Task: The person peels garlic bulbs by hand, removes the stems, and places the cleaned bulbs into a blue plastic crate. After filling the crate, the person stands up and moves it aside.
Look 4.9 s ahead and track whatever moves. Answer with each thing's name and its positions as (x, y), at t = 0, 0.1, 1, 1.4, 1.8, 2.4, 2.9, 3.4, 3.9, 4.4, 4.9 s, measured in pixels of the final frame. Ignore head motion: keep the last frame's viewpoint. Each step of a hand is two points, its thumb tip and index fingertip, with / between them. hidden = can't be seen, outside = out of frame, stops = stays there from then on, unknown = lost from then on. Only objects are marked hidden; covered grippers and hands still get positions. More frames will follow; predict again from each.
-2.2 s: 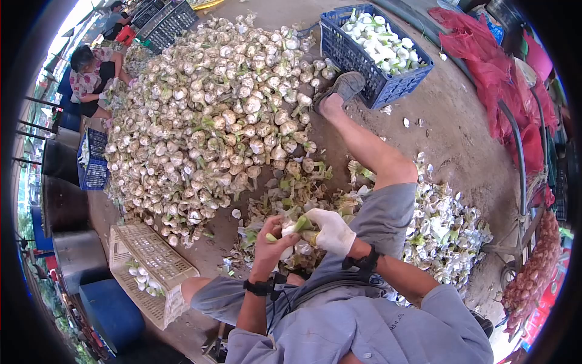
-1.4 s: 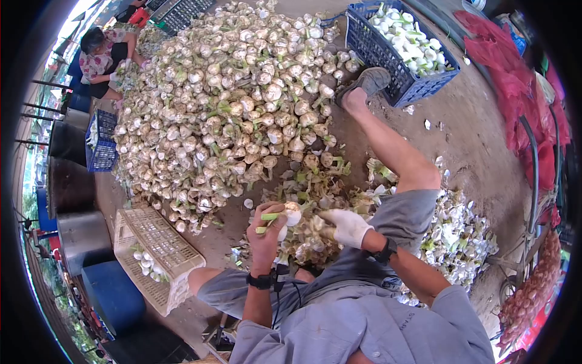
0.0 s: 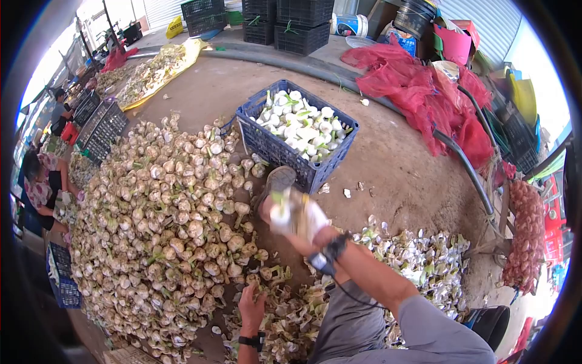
white garlic bulbs with green stems: (281, 215) (285, 152) hidden hidden hidden hidden hidden hidden hidden hidden hidden
garlic bulb with green stem: hidden hidden (270, 309) (261, 344) (266, 354) (270, 352) (257, 353) (262, 350) (243, 335) (254, 320) (262, 323)
left hand: (265, 294)/(256, 283) (269, 285)/(262, 274) (279, 320)/(268, 305) (274, 352)/(252, 338) (258, 358)/(261, 346) (260, 357)/(261, 343) (250, 353)/(248, 343) (266, 353)/(258, 350) (224, 333)/(231, 329) (248, 315)/(253, 315) (256, 280)/(253, 269)
right hand: (294, 188)/(278, 193) (301, 153)/(283, 161) (276, 304)/(277, 301) (268, 339)/(269, 336) (274, 349)/(273, 339) (278, 344)/(278, 340) (283, 332)/(286, 321) (276, 345)/(276, 340) (268, 338)/(266, 333) (264, 318)/(267, 319) (277, 328)/(282, 323)

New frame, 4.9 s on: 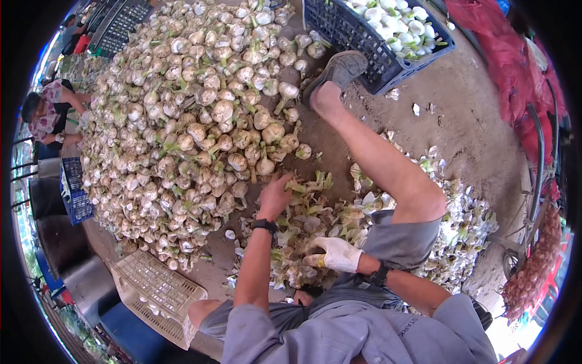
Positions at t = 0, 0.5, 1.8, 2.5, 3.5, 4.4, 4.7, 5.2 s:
garlic bulb with green stem: (292, 255) (299, 258) (285, 314) (260, 319) (264, 316) (268, 323) (272, 322) (266, 325)
garlic bulb with green stem: hidden (301, 227) (291, 295) (253, 297) (257, 296) (259, 303) (260, 303) (255, 306)
left hand: (289, 186)/(289, 171) (307, 243)/(296, 215) (280, 302)/(277, 284) (249, 309)/(242, 296) (260, 306)/(254, 300) (250, 310)/(246, 307) (257, 310)/(250, 310) (248, 313)/(243, 311)
right hand: (306, 261)/(312, 251) (306, 224)/(312, 218) (307, 292)/(309, 281) (314, 267)/(309, 235) (282, 313)/(284, 289) (280, 271)/(285, 264) (274, 306)/(279, 295) (278, 260)/(283, 256)

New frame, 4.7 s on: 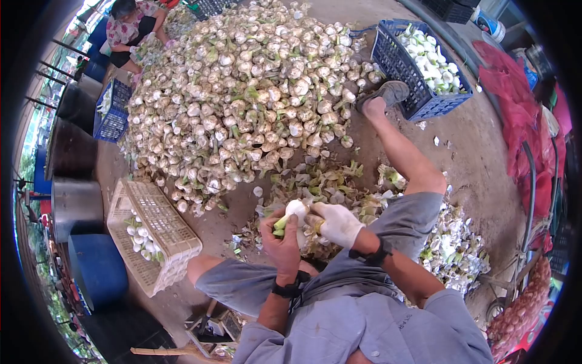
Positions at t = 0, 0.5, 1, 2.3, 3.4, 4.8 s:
garlic bulb with green stem: (299, 238) (292, 239) (187, 255) hidden hidden hidden
garlic bulb with green stem: (296, 212) (293, 212) (178, 235) hidden hidden hidden
garlic bulb with green stem: hidden hidden hidden (302, 174) (297, 231) (263, 209)
left hand: (292, 217)/(284, 218) (283, 218)/(276, 218) (174, 258)/(166, 256) (304, 175)/(292, 154) (301, 228)/(290, 219) (248, 206)/(254, 192)
right hand: (310, 218)/(313, 215) (320, 189)/(322, 191) (293, 225)/(294, 220) (303, 190)/(311, 176) (308, 224)/(311, 219) (332, 230)/(333, 227)

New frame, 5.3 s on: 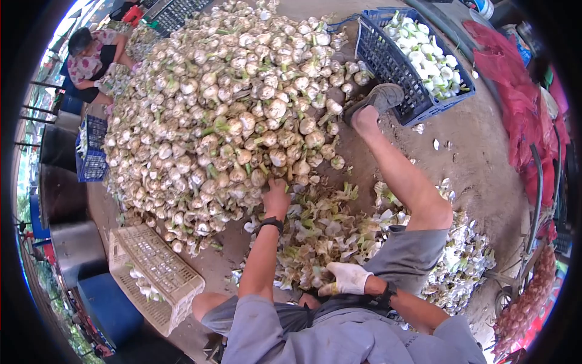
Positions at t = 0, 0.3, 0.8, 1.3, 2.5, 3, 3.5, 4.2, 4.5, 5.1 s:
garlic bulb with green stem: (274, 229) (283, 209) (293, 291) (302, 313) (281, 298) (275, 309) (181, 313) hidden hidden hidden
garlic bulb with green stem: hidden (284, 193) (301, 272) (303, 284) (289, 278) (280, 291) (173, 299) hidden hidden hidden
garlic bulb with green stem: hidden hidden hidden hidden hidden hidden hidden hidden (280, 225) (290, 279)
left hand: (284, 195)/(282, 184) (284, 190)/(275, 186) (310, 282)/(291, 268) (315, 304)/(297, 284) (276, 283)/(275, 272) (266, 295)/(265, 282) (179, 313)/(177, 313) (280, 206)/(274, 194) (280, 232)/(272, 215) (283, 284)/(285, 270)
right hand: (321, 287)/(329, 274) (321, 267)/(319, 262) (318, 255)/(309, 254) (317, 277)/(318, 263) (326, 275)/(325, 260) (326, 278)/(324, 268) (285, 305)/(287, 296) (322, 269)/(323, 264) (307, 237)/(302, 239) (304, 275)/(306, 263)

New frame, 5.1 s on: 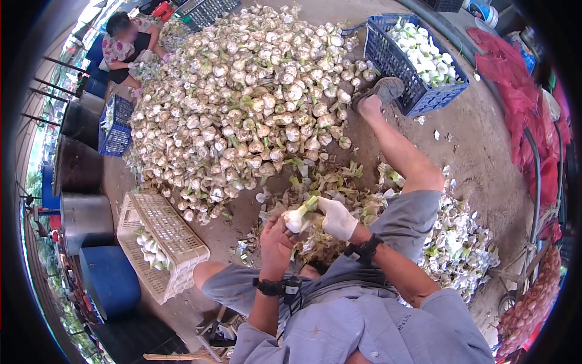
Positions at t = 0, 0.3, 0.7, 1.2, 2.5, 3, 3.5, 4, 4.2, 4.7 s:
garlic bulb with green stem: (294, 220) (295, 226) (303, 221) (281, 209) (290, 225) (298, 243) (287, 242) (289, 234) (288, 243) (193, 256)
garlic bulb with green stem: hidden hidden hidden hidden (297, 208) (302, 223) (303, 225) (306, 218) (299, 218) (190, 237)
left hand: (286, 222)/(290, 212) (291, 224)/(291, 217) (291, 218)/(295, 213) (265, 202)/(278, 197) (310, 217)/(289, 198) (300, 225)/(297, 216) (294, 229)/(292, 215) (304, 229)/(300, 218) (289, 229)/(287, 216) (187, 249)/(182, 244)
right hand: (306, 216)/(309, 209) (309, 228)/(310, 218) (317, 216)/(314, 210) (319, 232)/(319, 223) (305, 193)/(308, 201) (310, 218)/(311, 208) (316, 214)/(319, 206) (318, 220)/(318, 215) (328, 216)/(335, 212) (294, 237)/(299, 234)

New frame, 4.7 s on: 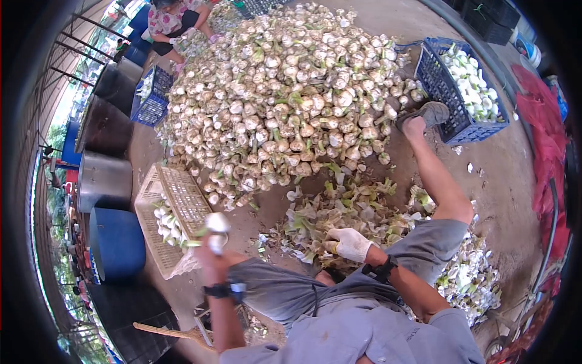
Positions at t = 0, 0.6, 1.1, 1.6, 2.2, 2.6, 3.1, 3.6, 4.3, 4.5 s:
garlic bulb with green stem: hidden hidden (320, 194) (326, 227) (327, 237) (326, 228) (294, 194) (306, 210) (327, 239) (327, 245)
left hand: (211, 235)/(207, 228) (275, 149)/(268, 142) (319, 200)/(315, 183) (335, 238)/(318, 219) (316, 235)/(321, 224) (313, 223)/(317, 220) (289, 182)/(294, 180) (320, 175)/(317, 166) (333, 224)/(332, 210) (340, 242)/(338, 227)
right hand: (324, 243)/(329, 241) (341, 224)/(344, 225) (328, 196)/(328, 192) (339, 224)/(338, 222) (341, 238)/(342, 227) (339, 225)/(341, 220) (348, 255)/(347, 249) (346, 228)/(348, 228) (346, 218)/(346, 213) (346, 226)/(347, 217)

